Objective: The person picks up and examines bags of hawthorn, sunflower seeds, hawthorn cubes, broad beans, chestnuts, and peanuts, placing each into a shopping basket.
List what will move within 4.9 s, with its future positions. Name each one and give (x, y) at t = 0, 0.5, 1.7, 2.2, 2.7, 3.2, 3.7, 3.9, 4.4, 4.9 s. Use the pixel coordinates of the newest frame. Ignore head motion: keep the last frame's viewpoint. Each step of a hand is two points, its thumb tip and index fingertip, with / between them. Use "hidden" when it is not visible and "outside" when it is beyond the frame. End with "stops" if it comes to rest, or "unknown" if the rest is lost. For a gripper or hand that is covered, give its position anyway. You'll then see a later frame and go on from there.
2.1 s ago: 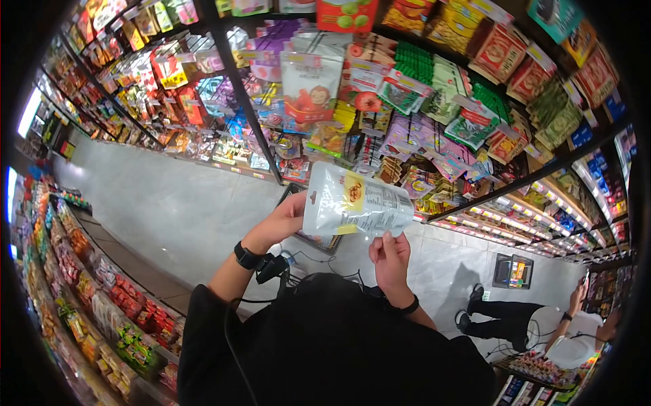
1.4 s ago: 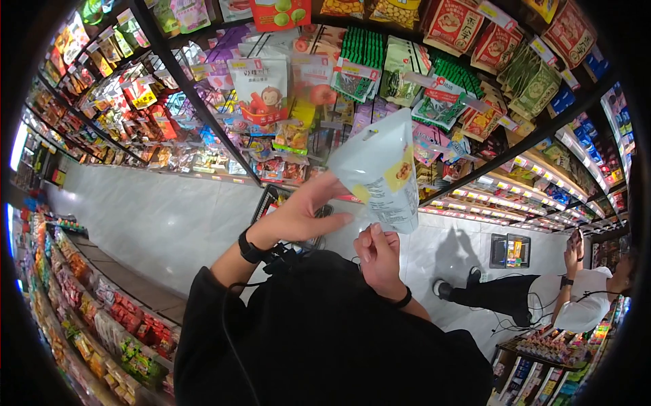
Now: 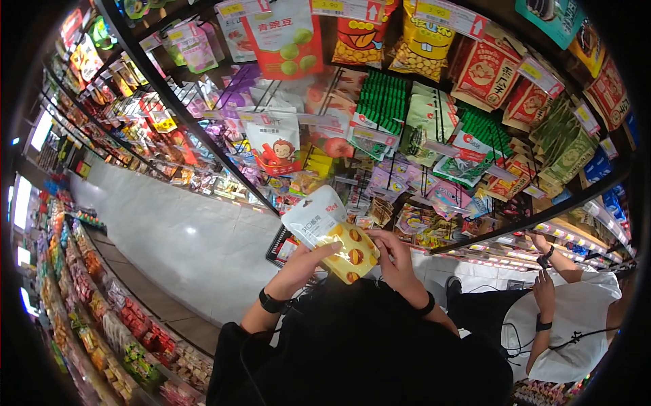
white and yellow chestnut pouch: (331, 234) (319, 251) (197, 238) (183, 230) (171, 171) (184, 131) (185, 127) (185, 126) (200, 101) hidden
left hand: (338, 246)/(340, 230) (322, 267)/(326, 256) (187, 247)/(195, 236) (174, 236)/(183, 228) (164, 176)/(170, 172) (177, 139)/(182, 127) (180, 132)/(184, 123) (180, 131)/(186, 122) (198, 109)/(198, 103) (194, 149)/(197, 148)
right hand: (377, 243)/(372, 230) (339, 260)/(340, 256) (210, 250)/(213, 251) (197, 241)/(201, 240) (181, 184)/(185, 178) (182, 147)/(191, 137) (186, 144)/(194, 134) (184, 143)/(193, 132) (177, 164)/(184, 160) (212, 243)/(222, 241)

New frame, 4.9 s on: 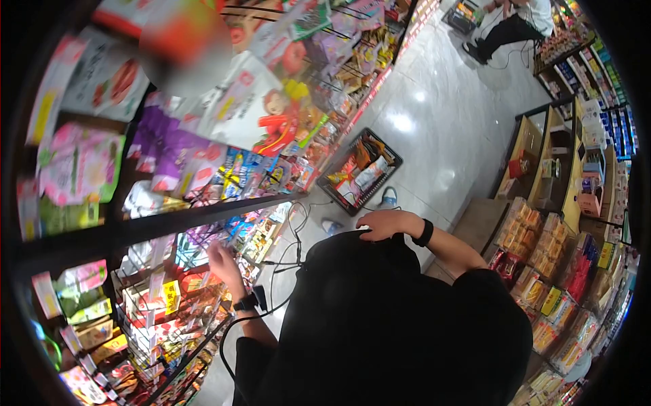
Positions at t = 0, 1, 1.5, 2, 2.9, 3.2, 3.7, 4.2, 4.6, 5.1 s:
yellow snack bag: hidden (337, 173) (353, 176) (467, 147) (552, 107) (575, 79) (539, 27) outside outside outside
left hand: (218, 246)/(217, 241) (360, 254)/(367, 250) (361, 249)/(367, 245) (399, 147)/(407, 146) (542, 145)/(537, 128) (587, 131)/(585, 115) (557, 57)/(559, 51) outside outside outside
right hand: (363, 239)/(359, 227) (345, 177)/(345, 176) (364, 183)/(362, 180) (472, 139)/(472, 128) (569, 83)/(558, 70) (581, 69)/(572, 59) (551, 20)/(539, 12) outside outside unknown

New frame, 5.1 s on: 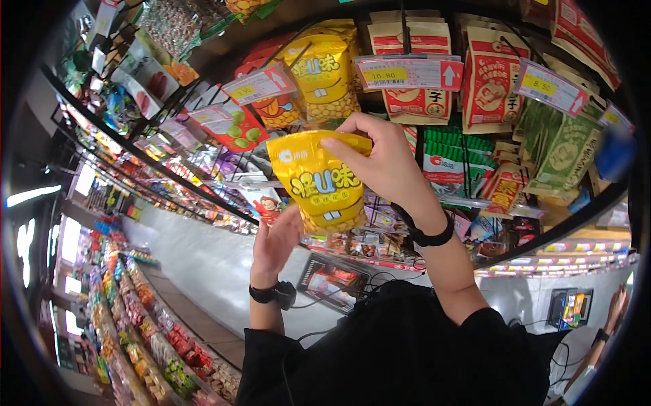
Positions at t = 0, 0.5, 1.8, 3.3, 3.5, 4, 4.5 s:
yellow snack bag: (322, 181) (297, 129) (303, 68) hidden hidden hidden hidden
left hand: (265, 220)/(304, 203) (268, 107)/(280, 100) (290, 57)/(292, 62) (351, 355)/(352, 349) (351, 345)/(356, 336) stops
right hand: (330, 143)/(340, 138) (299, 91)/(309, 89) (327, 167)/(344, 128) (345, 289)/(350, 288) (339, 280)/(341, 278) (347, 280)/(350, 275) (345, 278)/(347, 275)

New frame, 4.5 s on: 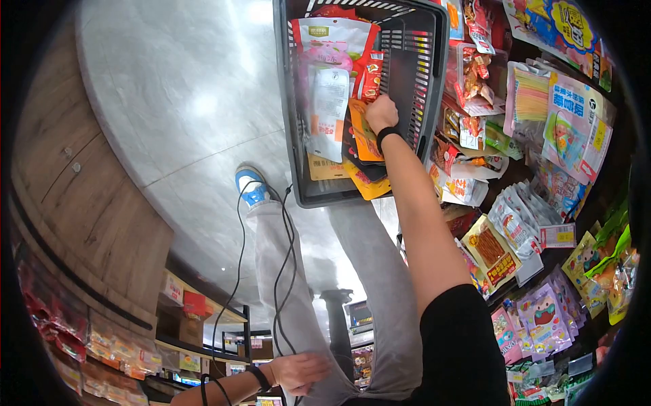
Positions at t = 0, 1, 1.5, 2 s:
red snack bag: (369, 79) outside hidden hidden
left hand: (310, 383)/(330, 370) outside/(262, 403) unknown
right hand: (373, 102)/(380, 102) outside unknown

